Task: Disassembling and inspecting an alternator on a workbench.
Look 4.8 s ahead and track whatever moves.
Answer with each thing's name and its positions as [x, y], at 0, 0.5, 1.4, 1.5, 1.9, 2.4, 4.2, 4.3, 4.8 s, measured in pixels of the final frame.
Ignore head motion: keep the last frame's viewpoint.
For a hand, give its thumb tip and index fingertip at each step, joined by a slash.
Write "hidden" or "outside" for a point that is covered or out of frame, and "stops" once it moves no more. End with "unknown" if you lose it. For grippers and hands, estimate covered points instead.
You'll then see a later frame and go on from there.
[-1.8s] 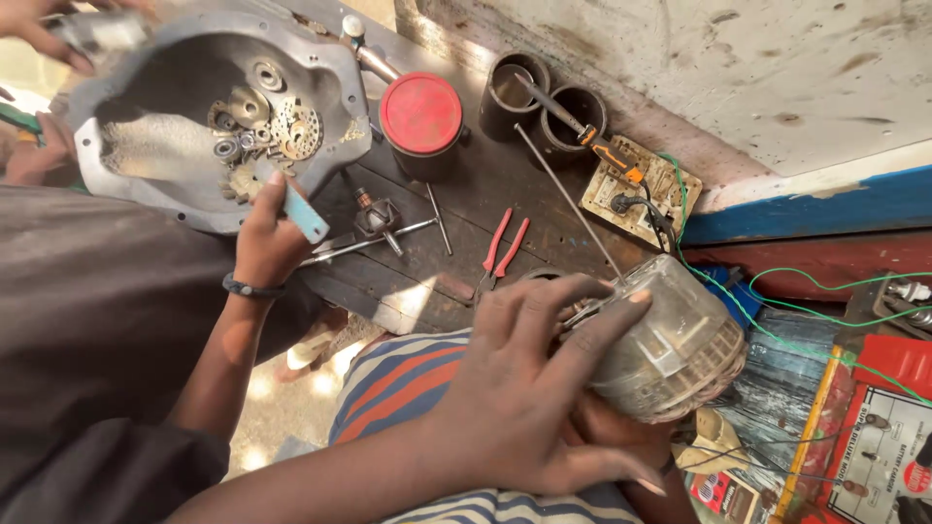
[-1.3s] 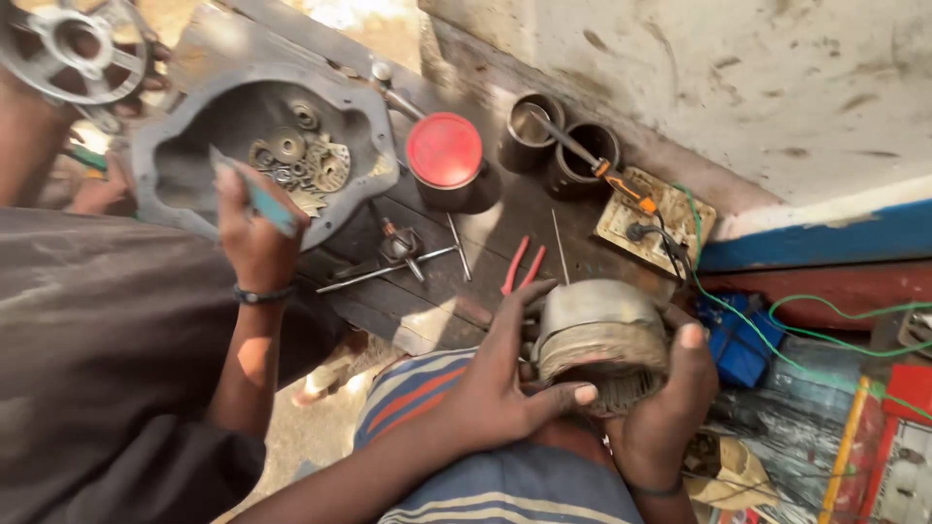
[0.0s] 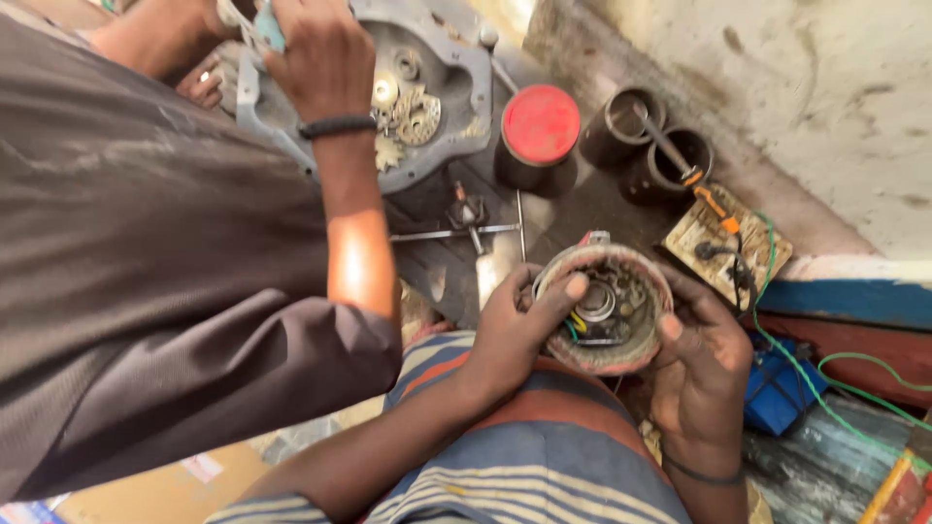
gray alternator body with protruding rod: [601, 307] [610, 304] [577, 272] [565, 270] [549, 295] [471, 245] [334, 164] [320, 155] [365, 188]
left hand: [574, 284]/[570, 283] [571, 289]/[577, 272] [541, 256]/[576, 253] [528, 260]/[568, 249] [511, 281]/[562, 252] [437, 222]/[488, 212] [205, 129]/[210, 133] [191, 118]/[200, 128] [300, 161]/[368, 148]
right hand: [670, 314]/[661, 271] [668, 334]/[694, 257] [537, 342]/[584, 286] [544, 365]/[592, 313] [562, 330]/[573, 307] [466, 284]/[480, 259] [340, 52]/[320, 52] [336, 52]/[321, 51] [463, 107]/[456, 104]

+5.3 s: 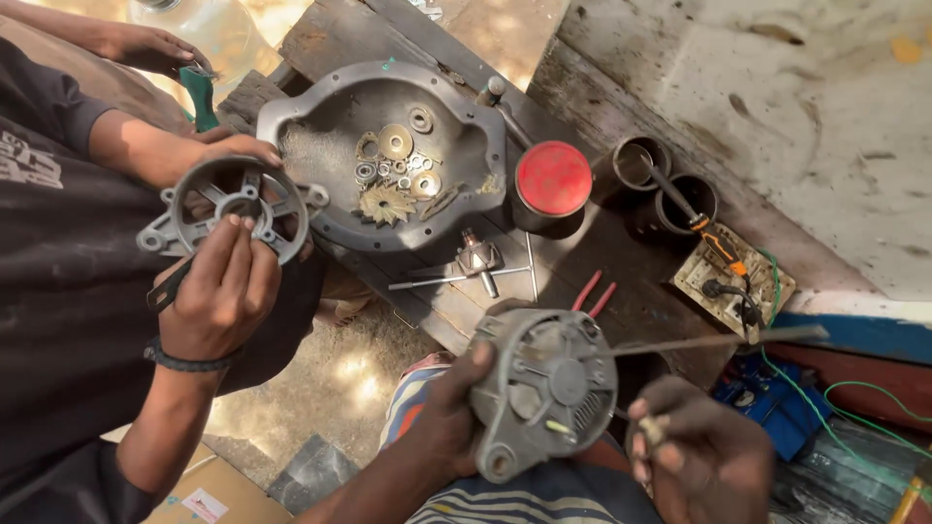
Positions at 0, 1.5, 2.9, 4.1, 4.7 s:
gray alternator body with protruding rod: [545, 386] [552, 421] [563, 431] [457, 417] [393, 273]
small cream terminal bushing: [651, 429] [614, 455] [575, 475] hidden hidden
left hand: [479, 344]/[527, 308] [553, 429]/[535, 339] [523, 395]/[572, 384] [407, 403]/[454, 365] [343, 252]/[404, 238]
right hand: [667, 441]/[656, 424] [628, 474]/[627, 442] [578, 500]/[584, 458] [545, 310]/[535, 308] [386, 156]/[390, 154]

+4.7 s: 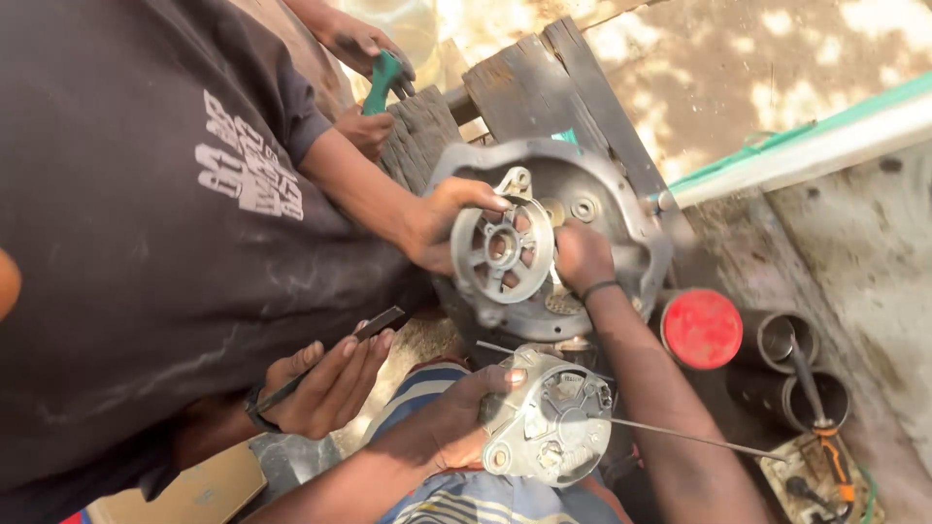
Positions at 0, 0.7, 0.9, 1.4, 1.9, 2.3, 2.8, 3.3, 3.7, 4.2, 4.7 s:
gray alternator body with protruding rod: [550, 419] [574, 366] [575, 378] [624, 502] outside [589, 470] [554, 360] [559, 366] [577, 439] outside outside
left hand: [516, 377]/[569, 380] [548, 321]/[585, 335] [550, 332]/[593, 351] [606, 441]/[648, 463] [584, 492]/[632, 493] [419, 370]/[452, 360] [348, 370]/[353, 339] [390, 275]/[411, 270] [545, 385]/[589, 409] outside outside
right hand: [548, 243]/[551, 241] [564, 241]/[576, 226] [648, 306]/[653, 304] outside outside [608, 301]/[608, 293] [565, 242]/[556, 238] [550, 248]/[551, 243] [595, 255]/[600, 250] outside outside

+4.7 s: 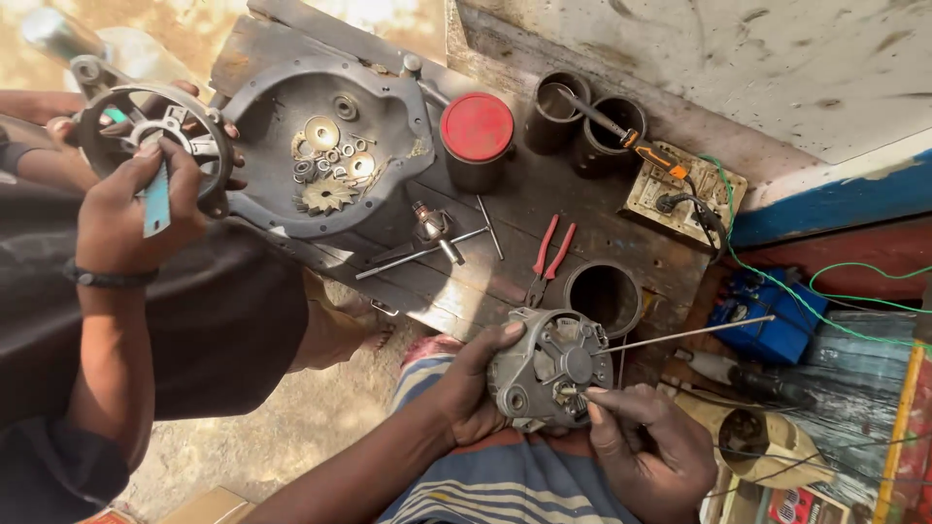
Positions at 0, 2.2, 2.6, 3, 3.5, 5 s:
gray alternator body with protruding rod: [552, 370] [607, 292] [643, 288] [653, 278] [648, 279] [657, 293]
small metal nut: [585, 396] [673, 362] [681, 312] [691, 305] [689, 308] hidden
left hand: [517, 321]/[569, 335] [527, 286]/[591, 285] [588, 236]/[647, 235] [600, 224]/[665, 232] [604, 229]/[664, 238] [610, 238]/[663, 246]
right hand: [595, 403]/[603, 389] [685, 378]/[699, 357] [682, 332]/[700, 308] [699, 326]/[701, 305] [686, 323]/[700, 302] [705, 347]/[707, 345]

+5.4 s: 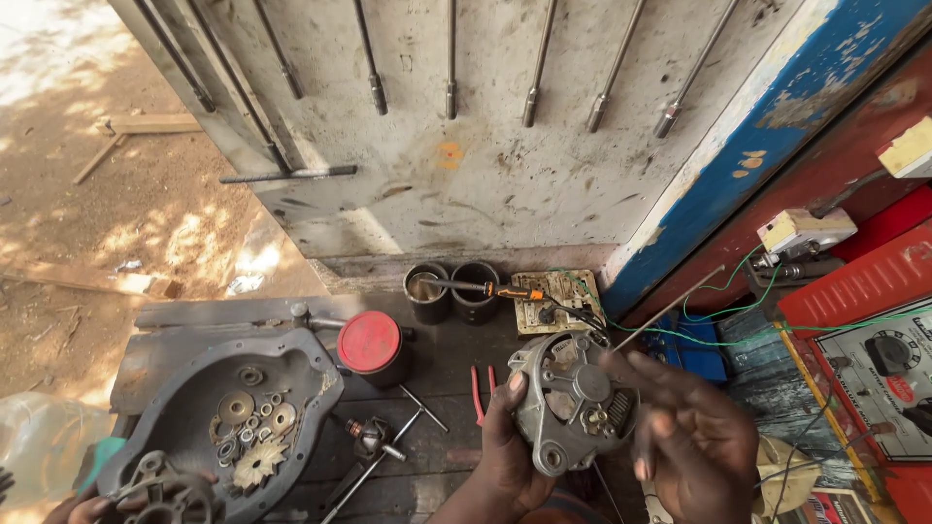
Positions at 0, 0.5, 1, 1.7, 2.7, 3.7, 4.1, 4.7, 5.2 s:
gray alternator body with protruding rod: [575, 400] [577, 398] [579, 392] [576, 390] [577, 397] outside outside outside [462, 476]
left hand: [515, 377]/[567, 360] [517, 378]/[575, 362] [517, 371]/[579, 358] [514, 369]/[577, 360] [520, 374]/[577, 358] outside/[470, 505] outside outside [409, 461]/[450, 441]
right hand: [662, 411]/[642, 367] [629, 441]/[653, 359] [611, 436]/[644, 388] [601, 429]/[634, 385] [608, 436]/[632, 390] outside/[509, 514] [487, 446]/[491, 428] [529, 445]/[534, 436] [538, 428]/[552, 445]

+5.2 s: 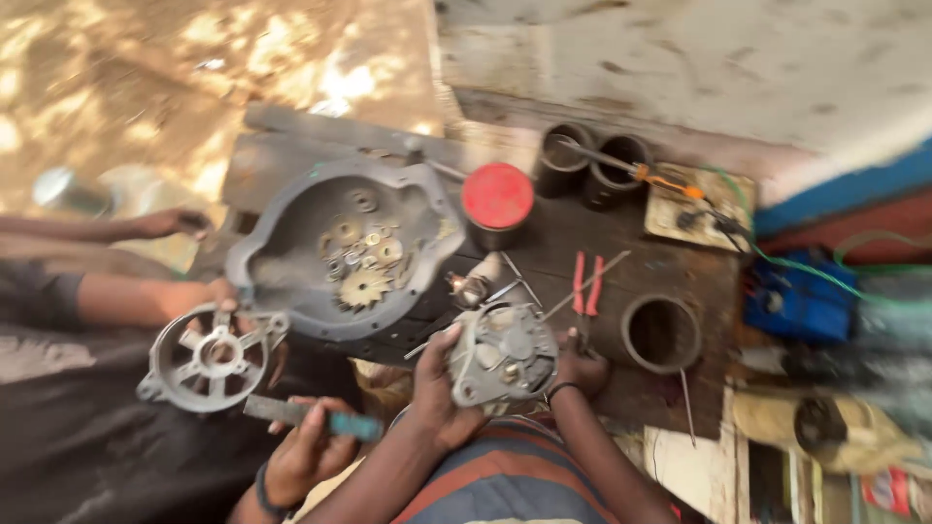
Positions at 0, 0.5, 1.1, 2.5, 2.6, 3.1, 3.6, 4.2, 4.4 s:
gray alternator body with protruding rod: [504, 357] [529, 328] [548, 334] [590, 383] stops
red-handled pliers: [585, 295] [585, 295] [660, 392] [761, 476] [755, 479] [738, 479] [751, 506] [729, 470] [740, 497]
left hand: [453, 329]/[497, 321] [480, 309]/[527, 296] [492, 317]/[537, 294] [565, 369]/[574, 317] [571, 376]/[577, 318] [579, 388]/[576, 323] [587, 398]/[578, 325] [584, 390]/[576, 322] [593, 398]/[583, 322]
right hand: [567, 331]/[574, 350] [563, 346]/[559, 350] [733, 402]/[744, 390] [898, 510]/[917, 488] outside/[876, 498] outside/[832, 494] outside outside/[824, 506] outside/[802, 499]

